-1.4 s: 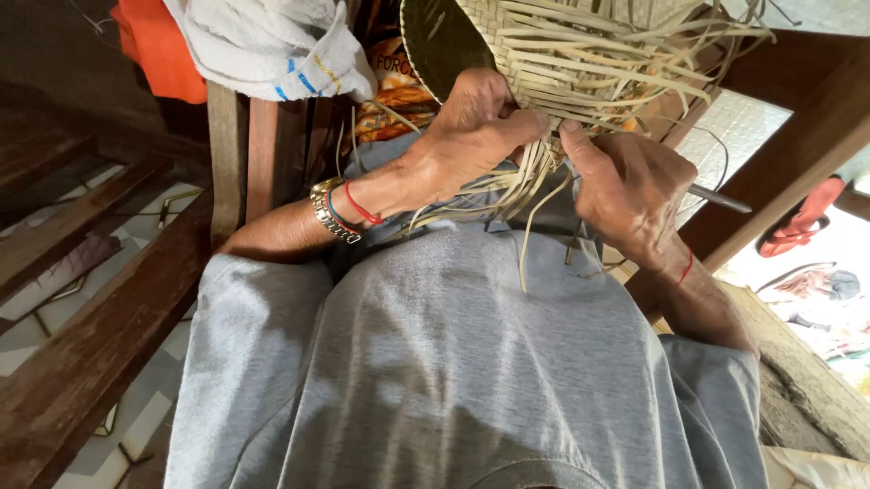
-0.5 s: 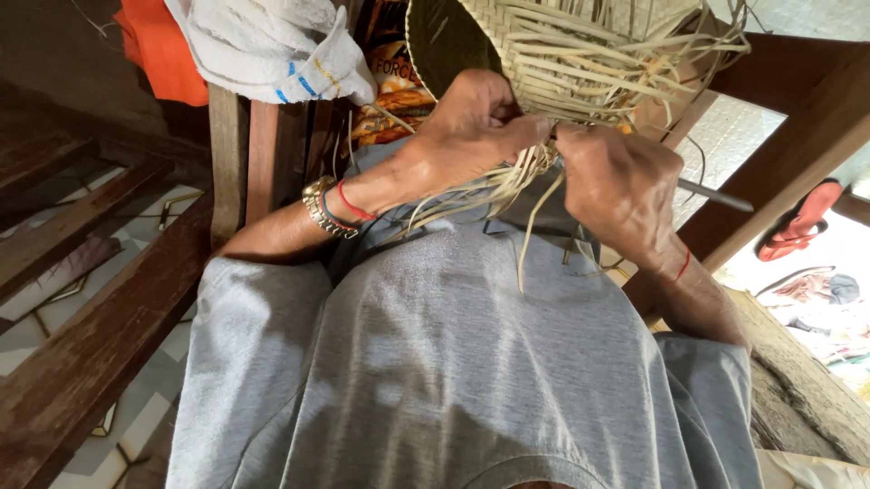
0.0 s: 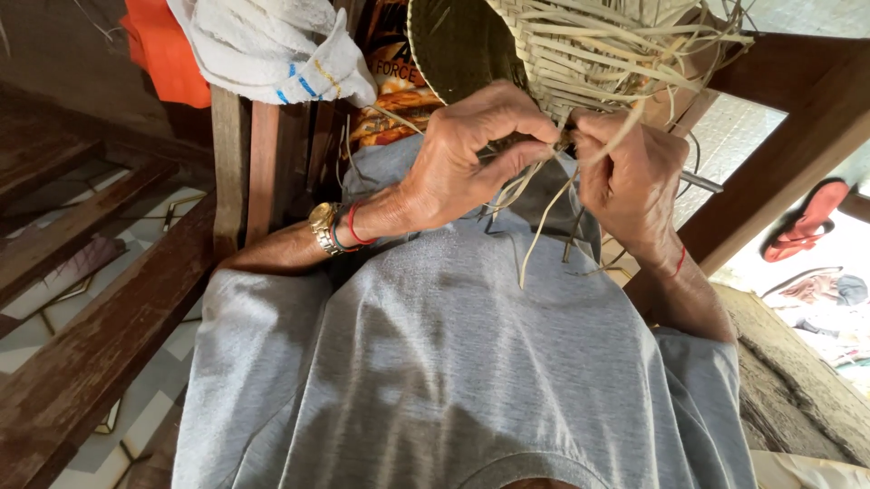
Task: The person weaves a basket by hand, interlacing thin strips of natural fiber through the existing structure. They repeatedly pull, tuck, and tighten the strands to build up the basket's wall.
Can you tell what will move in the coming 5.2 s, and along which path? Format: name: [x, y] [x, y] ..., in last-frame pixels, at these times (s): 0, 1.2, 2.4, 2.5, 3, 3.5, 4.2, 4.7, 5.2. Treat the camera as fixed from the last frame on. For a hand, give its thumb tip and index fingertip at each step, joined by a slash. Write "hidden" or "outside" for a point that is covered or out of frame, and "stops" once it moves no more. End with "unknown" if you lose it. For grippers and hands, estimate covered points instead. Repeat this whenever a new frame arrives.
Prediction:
partly woven fiber basket: [564, 54] [567, 61] [558, 72] [555, 73] [554, 80] [549, 73] [541, 62] [542, 67] [530, 65]
thin metal weaving tool: [693, 179] [707, 181] [695, 202] [692, 204] [689, 218] [712, 238] [700, 224] [695, 227] [674, 197]
left hand: [551, 149]/[555, 136] [535, 134]/[541, 133] [555, 151]/[562, 150] [556, 151]/[571, 144] [552, 151]/[561, 148] [558, 152]/[577, 124] [536, 111]/[519, 147] [545, 126]/[501, 144] [525, 115]/[504, 131]
right hand: [583, 127]/[587, 129] [594, 125]/[599, 115] [576, 146]/[576, 154] [575, 146]/[576, 152] [609, 162]/[576, 148] [595, 169]/[625, 220] [570, 151]/[568, 153] [586, 138]/[563, 134] [584, 134]/[546, 121]

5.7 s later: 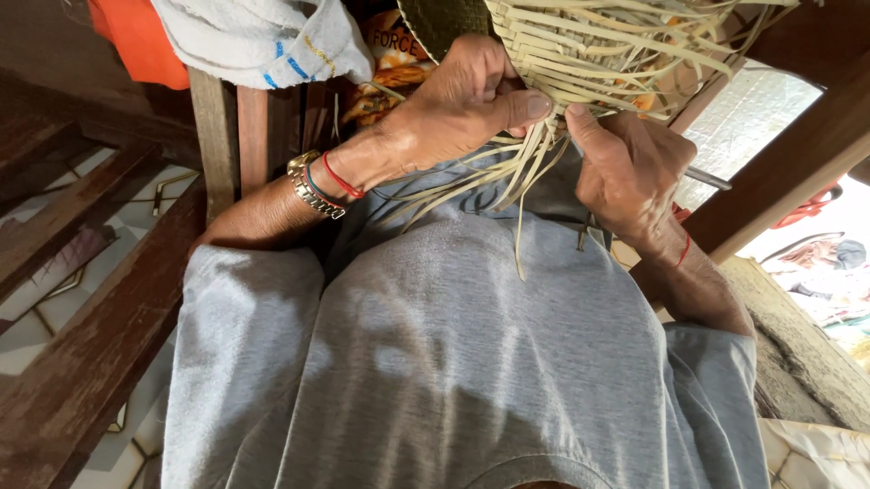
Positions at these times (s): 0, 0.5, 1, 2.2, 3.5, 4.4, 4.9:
partly woven fiber basket: [557, 41] [566, 33] [574, 23] [574, 19] outside outside outside
thin metal weaving tool: [701, 177] [705, 167] [701, 164] [714, 169] [710, 178] [716, 176] [719, 176]
left hand: [555, 104]/[568, 105] [546, 91]/[525, 97] [561, 108]/[559, 102] [556, 104]/[548, 114] [561, 109]/[554, 119] [571, 99]/[574, 106] [562, 101]/[566, 105]
right hand: [600, 109]/[576, 105] [599, 88]/[576, 101] [614, 93]/[594, 108] [592, 107]/[596, 96] [585, 117]/[583, 110] [610, 105]/[599, 106] [604, 95]/[599, 99]

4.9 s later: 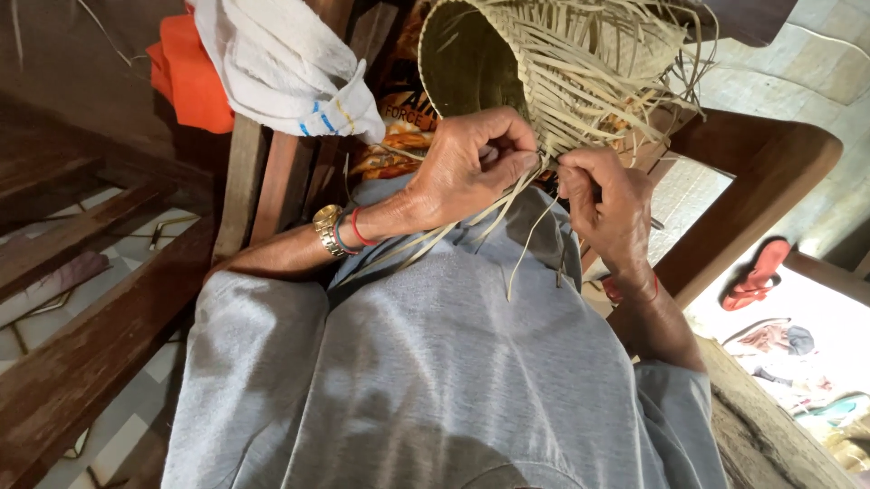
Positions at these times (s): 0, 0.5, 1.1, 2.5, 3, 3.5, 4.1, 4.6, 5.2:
partly woven fiber basket: [544, 65] [544, 70] [546, 78] [542, 98] [545, 102] [536, 105] [530, 111] [527, 105] [534, 104]
thin metal weaving tool: [655, 223] [650, 219] [661, 216] [661, 222] [667, 228] [655, 240] [663, 273] [669, 298] [688, 211]
left hand: [533, 156]/[535, 158] [531, 155]/[531, 157] [539, 150]/[536, 151] [545, 158]/[522, 158] [540, 170]/[516, 139] [533, 177]/[525, 187] [533, 178]/[539, 182] [531, 161]/[521, 173] [542, 151]/[514, 168]
right hand: [565, 159]/[561, 163] [563, 157]/[562, 162] [563, 159]/[561, 161] [569, 164]/[561, 175] [551, 176]/[558, 176] [561, 183]/[550, 178] [554, 209]/[547, 182] [615, 224]/[599, 197] [556, 177]/[588, 182]

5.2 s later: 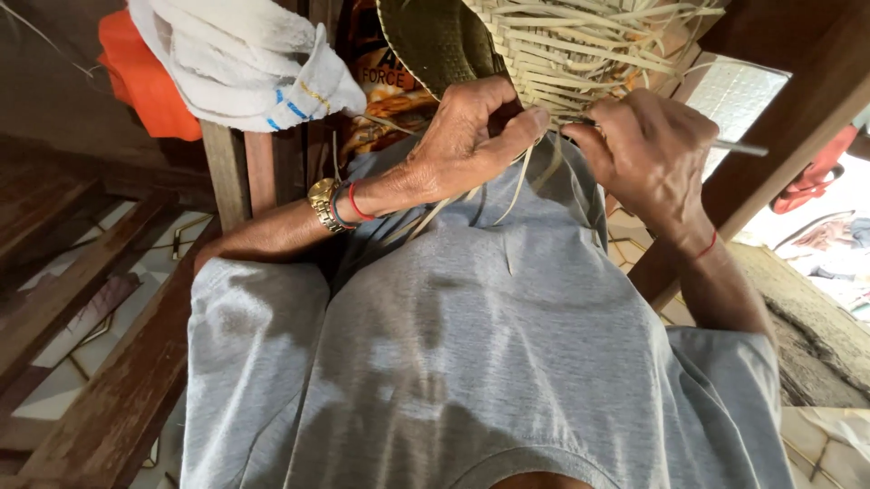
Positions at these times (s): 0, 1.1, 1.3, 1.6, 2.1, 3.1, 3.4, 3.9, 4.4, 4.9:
thin metal weaving tool: [730, 145] [692, 143] [714, 166] [753, 206] [725, 205] [697, 142] [690, 142] [687, 139] [693, 141] [694, 146]
left hand: [545, 109]/[515, 134] [531, 111]/[507, 117] [506, 68]/[490, 85] [543, 88]/[503, 109] [539, 95]/[503, 116] [536, 99]/[557, 104] [535, 89]/[521, 110] [542, 146]/[543, 147] [537, 124]/[527, 130] [527, 115]/[519, 131]
right hand: [567, 128]/[606, 125] [559, 184]/[590, 197] [595, 207]/[607, 211] [637, 149]/[625, 165] [602, 123]/[574, 126] [582, 104]/[555, 119] [574, 105]/[574, 108] [574, 103]/[577, 101] stops

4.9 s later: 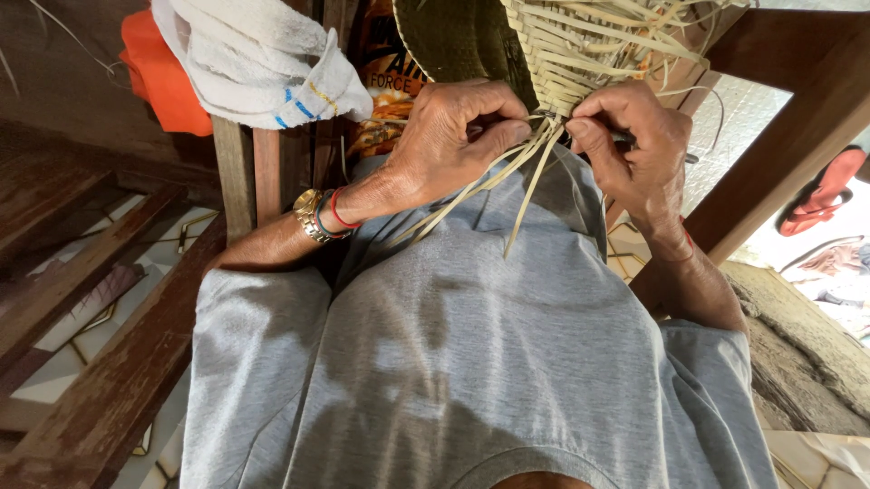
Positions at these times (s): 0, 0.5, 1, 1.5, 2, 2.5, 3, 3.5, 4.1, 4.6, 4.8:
partly woven fiber basket: [537, 43] [535, 44] [537, 44] [533, 44] [540, 48] [533, 51] [530, 56] [531, 42] [536, 22] stops
thin metal weaving tool: [689, 158] [687, 157] [689, 157] [695, 164] [696, 179] [673, 212] [667, 228] [667, 222] [667, 214] hidden hidden
left hand: [526, 121]/[518, 137] [534, 123]/[519, 136] [529, 122]/[518, 137] [557, 110]/[501, 139] [552, 133]/[563, 133] [539, 137]/[534, 145] [534, 144]/[504, 133] [537, 99]/[553, 104] [534, 48]/[511, 67] [543, 57]/[515, 80] [547, 63]/[519, 86]
right hand: [572, 115]/[580, 112] [570, 115]/[578, 113] [572, 114]/[581, 116] [570, 118]/[572, 134] [571, 133]/[571, 131] [586, 155]/[567, 132] [603, 173]/[564, 144] [694, 184]/[683, 213] [582, 126]/[577, 115] [583, 106]/[585, 101] [605, 91]/[600, 91]

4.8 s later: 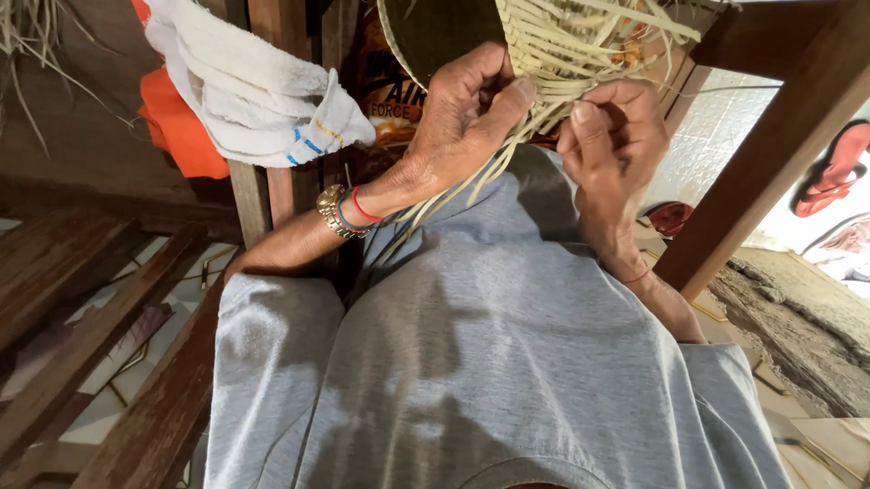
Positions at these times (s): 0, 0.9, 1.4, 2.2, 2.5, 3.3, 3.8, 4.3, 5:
partly woven fiber basket: [519, 43] [511, 42] [514, 36] [508, 37] [503, 38] [506, 38] [512, 33] [515, 24] [500, 23]
thin metal weaving tool: hidden hidden [718, 210] [665, 195] [659, 188] [658, 172] [654, 153] [656, 150] [656, 145]
left hand: [532, 81]/[508, 104] [509, 58]/[480, 81] [513, 66]/[485, 82] [510, 75]/[495, 74] [512, 76]/[498, 69] [515, 75]/[505, 81] [485, 58]/[479, 59] [498, 75]/[513, 70] [277, 221]/[278, 178]
right hand: [589, 100]/[585, 101] [723, 190]/[685, 190] [609, 117]/[554, 101] [575, 113]/[536, 92] [575, 113]/[537, 90] [555, 100]/[533, 106] [557, 87]/[539, 103] [554, 81]/[548, 94] [551, 76]/[545, 91]

